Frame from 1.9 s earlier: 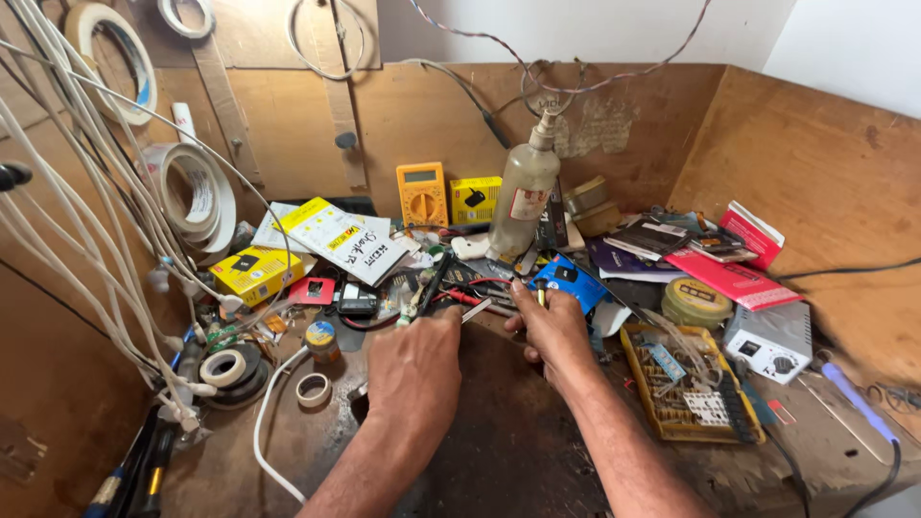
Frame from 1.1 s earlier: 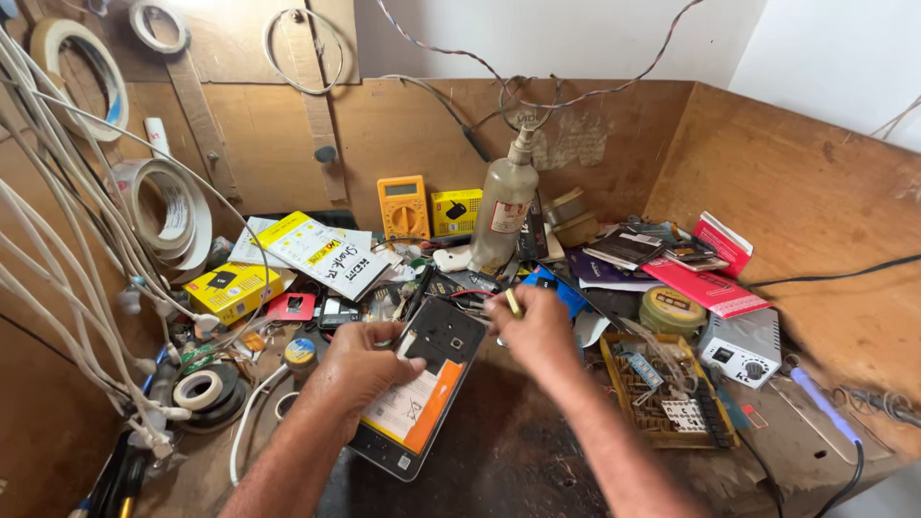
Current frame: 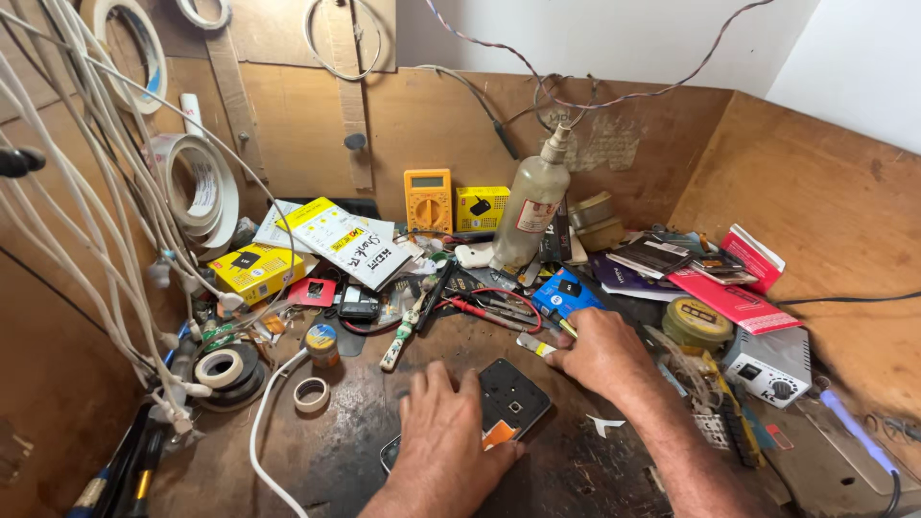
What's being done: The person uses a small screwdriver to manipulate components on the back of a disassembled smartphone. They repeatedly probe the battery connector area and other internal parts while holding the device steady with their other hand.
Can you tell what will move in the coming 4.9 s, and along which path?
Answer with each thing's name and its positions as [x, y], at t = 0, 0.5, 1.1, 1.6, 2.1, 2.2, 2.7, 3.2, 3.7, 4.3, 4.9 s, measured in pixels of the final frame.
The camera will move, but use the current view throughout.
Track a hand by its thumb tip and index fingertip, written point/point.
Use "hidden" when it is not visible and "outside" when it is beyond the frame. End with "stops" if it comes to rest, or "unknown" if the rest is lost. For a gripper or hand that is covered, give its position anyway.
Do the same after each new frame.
smartphone with exposed battery: [475, 422] [475, 422] [472, 423] [472, 423] [476, 424] [476, 421] [475, 412] [485, 396] [471, 323] [480, 352] [491, 385]
small gold screwdriver: [567, 328] [557, 312] [544, 308] [565, 319] [592, 320] [611, 310] [580, 315] [548, 294] [543, 309] [537, 311] [534, 308]
white glue tube: [544, 350] [538, 346] [524, 344] [548, 357] [572, 366] stops
left hand: [514, 456]/[468, 376] [518, 458]/[468, 372] [517, 460]/[464, 376] [516, 458]/[466, 377] [517, 462]/[473, 389] [516, 461]/[474, 389] [518, 445]/[471, 387] [513, 397]/[454, 337] [465, 284]/[469, 292] [406, 300]/[462, 291] [441, 305]/[479, 311]
right hand: [551, 360]/[570, 346] [532, 339]/[548, 333] [518, 332]/[530, 328] [543, 348]/[552, 341] [567, 339]/[581, 329] [587, 330]/[603, 324] [555, 329]/[568, 325] [553, 262]/[532, 270] [557, 273]/[530, 288] [560, 282]/[538, 294] [549, 285]/[529, 297]

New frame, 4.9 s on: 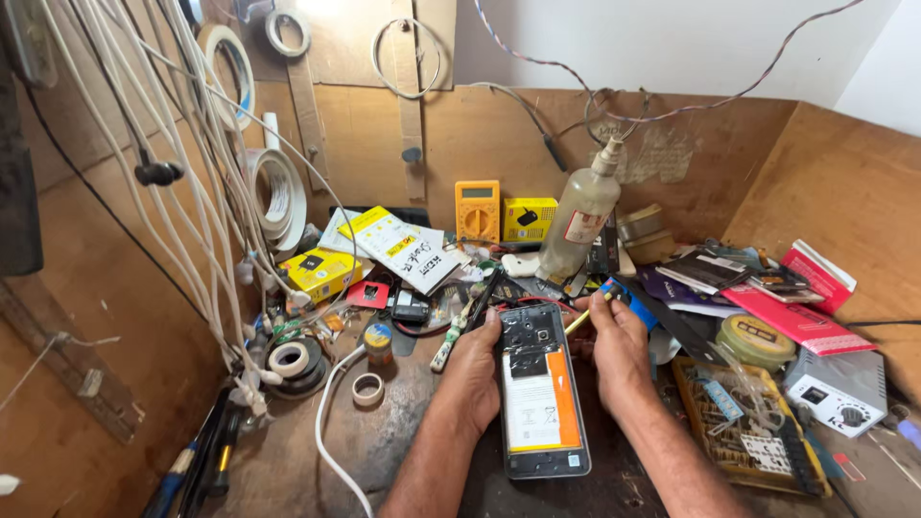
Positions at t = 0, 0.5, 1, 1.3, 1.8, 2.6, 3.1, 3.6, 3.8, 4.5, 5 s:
smartphone with exposed battery: [540, 390] [465, 348] [466, 359] [478, 366] [496, 367] [496, 358] [497, 371] [504, 370] [508, 376] stops
small gold screwdriver: [583, 317] [538, 310] [510, 320] [541, 309] [593, 292] [581, 305] [574, 313] [543, 266] [512, 267] [494, 270] [486, 267]
left hand: [492, 310]/[528, 318] [428, 286]/[456, 282] [437, 299]/[471, 296] [448, 303]/[479, 309] [449, 303]/[475, 304] [436, 295]/[511, 305] [444, 300]/[516, 316] [448, 301]/[520, 311] [456, 305]/[512, 309] stops
right hand: [598, 295]/[577, 306] [523, 314]/[530, 310] [499, 343]/[521, 332] [520, 332]/[551, 320] [575, 297]/[589, 330] [549, 311]/[543, 346] [575, 293]/[564, 291] [539, 270]/[558, 247] [505, 265]/[540, 221] [484, 270]/[511, 227] [467, 275]/[493, 225]

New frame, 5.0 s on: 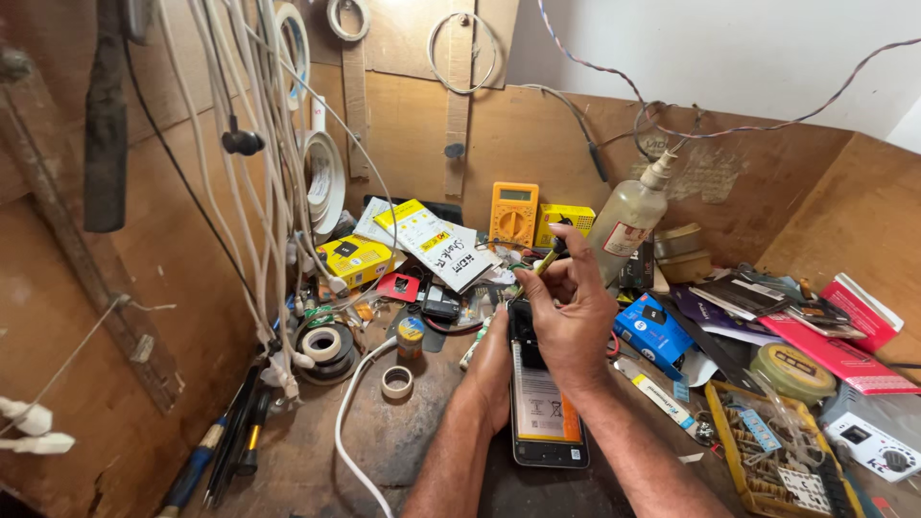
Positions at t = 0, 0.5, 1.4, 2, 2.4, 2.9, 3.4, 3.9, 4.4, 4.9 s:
left hand: [500, 308]/[550, 317] [499, 308]/[549, 321] [498, 310]/[545, 320] [510, 311]/[548, 324] [512, 315]/[551, 325] [516, 312]/[559, 325] [518, 315]/[562, 332] [514, 312]/[556, 328] [515, 310]/[555, 321] [513, 313]/[555, 320]
right hand: [520, 274]/[554, 225] [525, 275]/[549, 227] [521, 263]/[548, 217] [541, 260]/[560, 216] [544, 264]/[565, 222] [543, 261]/[567, 224] [552, 260]/[572, 223] [554, 262]/[570, 220] [544, 267]/[569, 222] [537, 267]/[556, 228]

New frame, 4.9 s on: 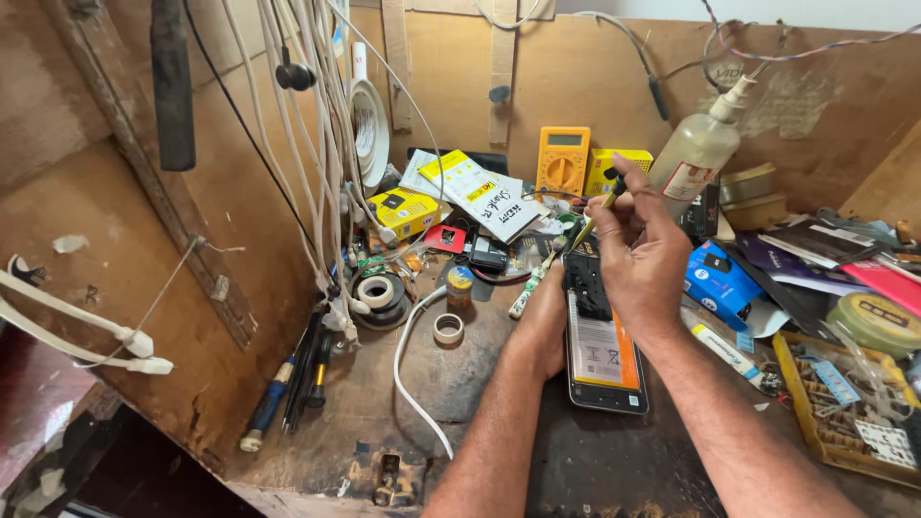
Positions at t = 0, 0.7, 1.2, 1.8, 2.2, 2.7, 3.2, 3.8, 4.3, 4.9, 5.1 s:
smartphone with exposed battery: [602, 331] [602, 333] [601, 332] [603, 336] [602, 337] [601, 336] [602, 339] [601, 340] [604, 332] [580, 304] [575, 294]
small gold screwdriver: [596, 216] [601, 221] [611, 215] [613, 213] [616, 216] [629, 225] [614, 239] [593, 244] [672, 284] [651, 288] [655, 304]
left hand: [562, 262]/[607, 269] [566, 263]/[610, 273] [564, 261]/[610, 270] [564, 264]/[608, 275] [566, 266]/[609, 276] [564, 263]/[608, 275] [562, 263]/[606, 269] [567, 260]/[608, 274] [571, 257]/[635, 280] [519, 245]/[595, 247] [509, 242]/[579, 238]
right hand: [592, 209]/[615, 165] [603, 208]/[629, 163] [603, 208]/[632, 159] [608, 206]/[632, 157] [618, 210]/[641, 160] [640, 218]/[673, 169] [586, 244]/[594, 244] [581, 251]/[593, 247] [654, 292]/[659, 292] [648, 287]/[647, 313] [628, 307]/[630, 319]

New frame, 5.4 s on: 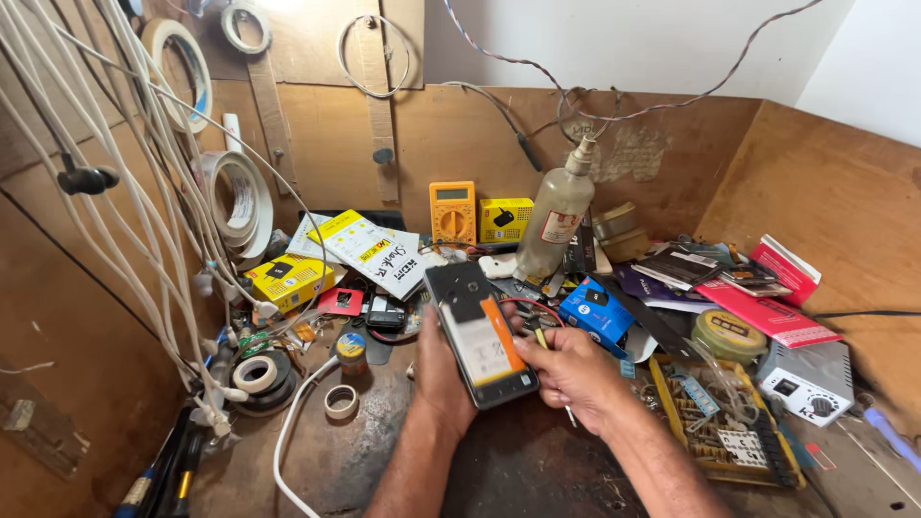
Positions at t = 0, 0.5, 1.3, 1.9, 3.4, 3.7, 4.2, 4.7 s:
smartphone with exposed battery: [479, 334] [468, 306] [470, 305] [472, 307] stops
small gold screwdriver: [553, 368] [577, 300] [502, 324] [498, 331] [480, 349] [492, 334] [487, 326] [486, 319]
right hand: [519, 340]/[528, 357] [564, 304]/[559, 289] [500, 322]/[525, 281] [498, 331]/[521, 290] [491, 354]/[485, 340] [496, 320]/[498, 294] [490, 317]/[506, 276] [497, 310]/[502, 268]

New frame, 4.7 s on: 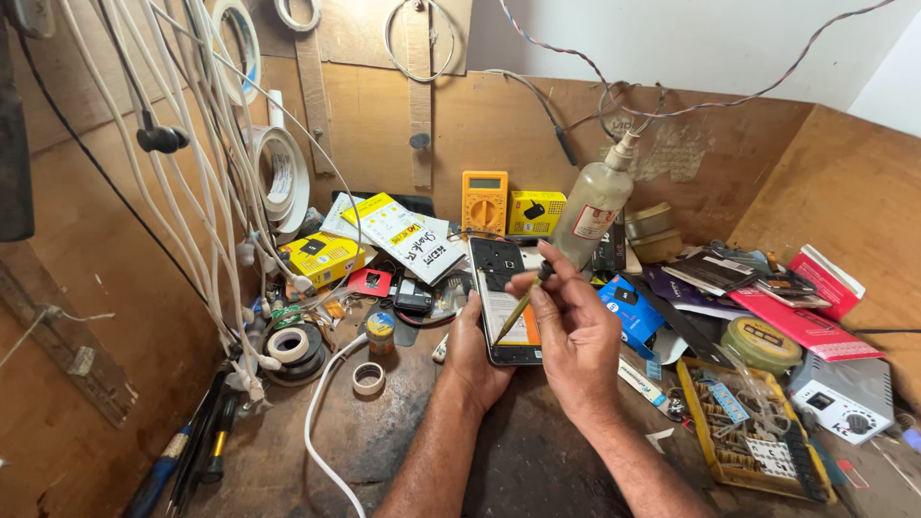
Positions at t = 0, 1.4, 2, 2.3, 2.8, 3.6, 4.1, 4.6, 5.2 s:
small gold screwdriver: [521, 305] [517, 301] [520, 304] [520, 312] [523, 311] [544, 305] [527, 337] [507, 340] [517, 335]
right hand: [533, 297]/[540, 256] [513, 290]/[528, 245] [512, 298]/[531, 255] [516, 305]/[537, 255] [511, 307]/[536, 260] [547, 297]/[579, 243] [506, 349]/[524, 348] [506, 358]/[519, 344] [514, 354]/[529, 345]

